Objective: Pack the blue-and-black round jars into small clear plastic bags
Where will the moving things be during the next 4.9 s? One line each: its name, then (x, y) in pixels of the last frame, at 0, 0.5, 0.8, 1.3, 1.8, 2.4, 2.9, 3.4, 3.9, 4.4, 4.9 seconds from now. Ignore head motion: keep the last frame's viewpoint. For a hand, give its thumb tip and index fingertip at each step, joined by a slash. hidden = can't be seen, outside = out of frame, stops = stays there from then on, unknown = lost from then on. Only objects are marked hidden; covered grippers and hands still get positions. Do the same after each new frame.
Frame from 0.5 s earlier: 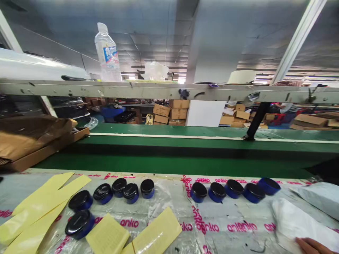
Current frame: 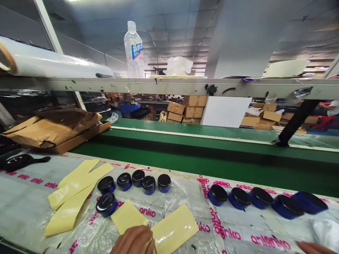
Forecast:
small yellow sticker sheet: (129, 218) (134, 225) (136, 226) (124, 219) (141, 229) (146, 243) (148, 247) (150, 246) (152, 248) (153, 244) (150, 247)

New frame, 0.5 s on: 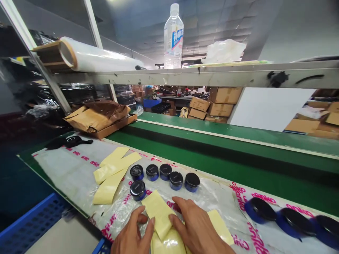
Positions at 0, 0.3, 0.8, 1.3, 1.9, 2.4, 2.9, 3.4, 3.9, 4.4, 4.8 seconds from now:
small yellow sticker sheet: (158, 212) (161, 214) (150, 205) (167, 218) (172, 234) (173, 237) (176, 237) (178, 240) (178, 236) (176, 239) (181, 241)
left hand: (150, 218)/(145, 209) (153, 213)/(143, 201) (160, 211)/(152, 201) (149, 207)/(148, 201) (177, 208)/(177, 219) (177, 210)/(176, 223) (177, 211)/(175, 226) (177, 210)/(173, 229) (177, 209)/(176, 224) (175, 205)/(173, 223) (181, 212)/(185, 219)
right hand: (175, 216)/(172, 202) (173, 205)/(168, 200) (181, 206)/(178, 209) (184, 204)/(177, 196) (181, 207)/(176, 209) (183, 210)/(181, 216) (182, 212)/(176, 206) (182, 210)/(181, 215) (185, 212)/(183, 214) (184, 215)/(178, 213) (183, 213)/(182, 217)

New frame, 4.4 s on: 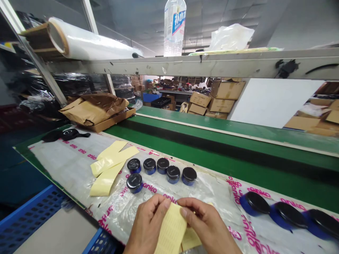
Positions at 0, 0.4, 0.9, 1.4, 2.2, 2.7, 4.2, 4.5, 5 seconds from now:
small yellow sticker sheet: (172, 229) (178, 231) (180, 233) (182, 236) (180, 235) (180, 236) (154, 215) (174, 203) (174, 203)
left hand: (171, 198)/(169, 216) (177, 206)/(180, 212) (179, 211)/(181, 214) (177, 210)/(172, 227) (176, 211)/(174, 226) (175, 211)/(174, 227) (149, 196)/(153, 190) (179, 185)/(184, 171) (188, 183)/(193, 169)
right hand: (180, 208)/(174, 206) (178, 206)/(178, 210) (181, 213)/(178, 212) (181, 213)/(180, 210) (183, 215)/(178, 217) (185, 214)/(181, 217) (194, 187)/(194, 191) (200, 182)/(200, 186) (202, 176)/(204, 183)

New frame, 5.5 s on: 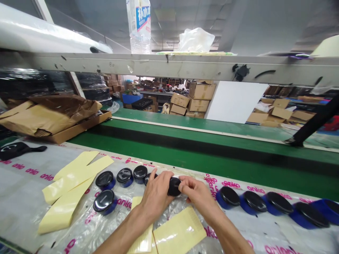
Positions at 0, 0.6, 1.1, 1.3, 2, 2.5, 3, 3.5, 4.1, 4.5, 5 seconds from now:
small clear plastic bag: hidden hidden hidden hidden hidden hidden (188, 196) (194, 194) (185, 206) (180, 219) (178, 238)
left hand: (172, 192)/(175, 176) (171, 193)/(178, 170) (171, 193)/(178, 170) (171, 193)/(178, 171) (169, 191)/(176, 172) (171, 236)/(183, 226) (159, 248)/outside (178, 246)/(181, 233) (177, 200)/(177, 197) (185, 230)/(186, 212) (158, 211)/(171, 243)
right hand: (180, 186)/(184, 194) (182, 188)/(182, 193) (183, 188)/(182, 193) (183, 188)/(182, 192) (181, 178)/(181, 180) (209, 199)/(206, 202) (194, 203)/(191, 195) (207, 189)/(206, 185) (209, 197)/(209, 193) (203, 189)/(197, 189) (188, 215)/(187, 228)

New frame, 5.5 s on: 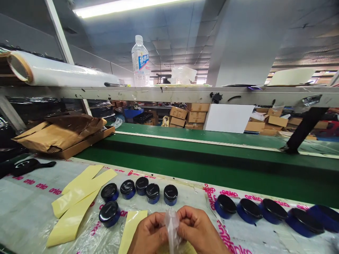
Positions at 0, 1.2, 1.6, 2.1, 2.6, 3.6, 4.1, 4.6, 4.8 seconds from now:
blue-and-black round jar: (171, 195) (171, 195) (171, 195) (171, 195) (171, 195) (174, 193) (184, 190) stops
small clear plastic bag: (172, 230) (171, 228) (171, 206) (170, 200) (169, 198) (174, 190) (185, 190) (187, 188) (187, 188)
left hand: (176, 233)/(169, 231) (160, 222)/(163, 225) (166, 197)/(166, 203) (162, 188)/(164, 191) (160, 186)/(163, 187) (171, 184)/(168, 195) (172, 180)/(171, 192) (188, 193)/(188, 179) (192, 194)/(190, 180)
right hand: (171, 226)/(175, 226) (183, 211)/(183, 214) (177, 195)/(177, 197) (182, 192)/(177, 194) (181, 188)/(176, 188) (180, 193)/(177, 188) (196, 181)/(191, 177) outside outside

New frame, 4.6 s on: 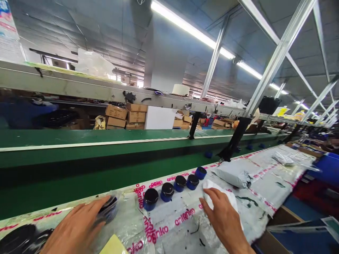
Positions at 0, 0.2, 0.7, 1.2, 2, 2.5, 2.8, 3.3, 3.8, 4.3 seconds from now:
small clear plastic bag: hidden hidden (175, 221) outside (54, 225) (63, 231) (65, 228) (63, 247) outside outside
left hand: (106, 218)/(109, 199) (111, 217)/(111, 199) (120, 243)/(120, 229) outside outside/(15, 252) outside outside outside outside outside
right hand: (204, 197)/(204, 189) (220, 207)/(222, 203) (178, 204)/(180, 211) outside (57, 222)/(46, 228) (74, 224)/(66, 229) (77, 224)/(68, 232) (73, 248)/outside outside outside

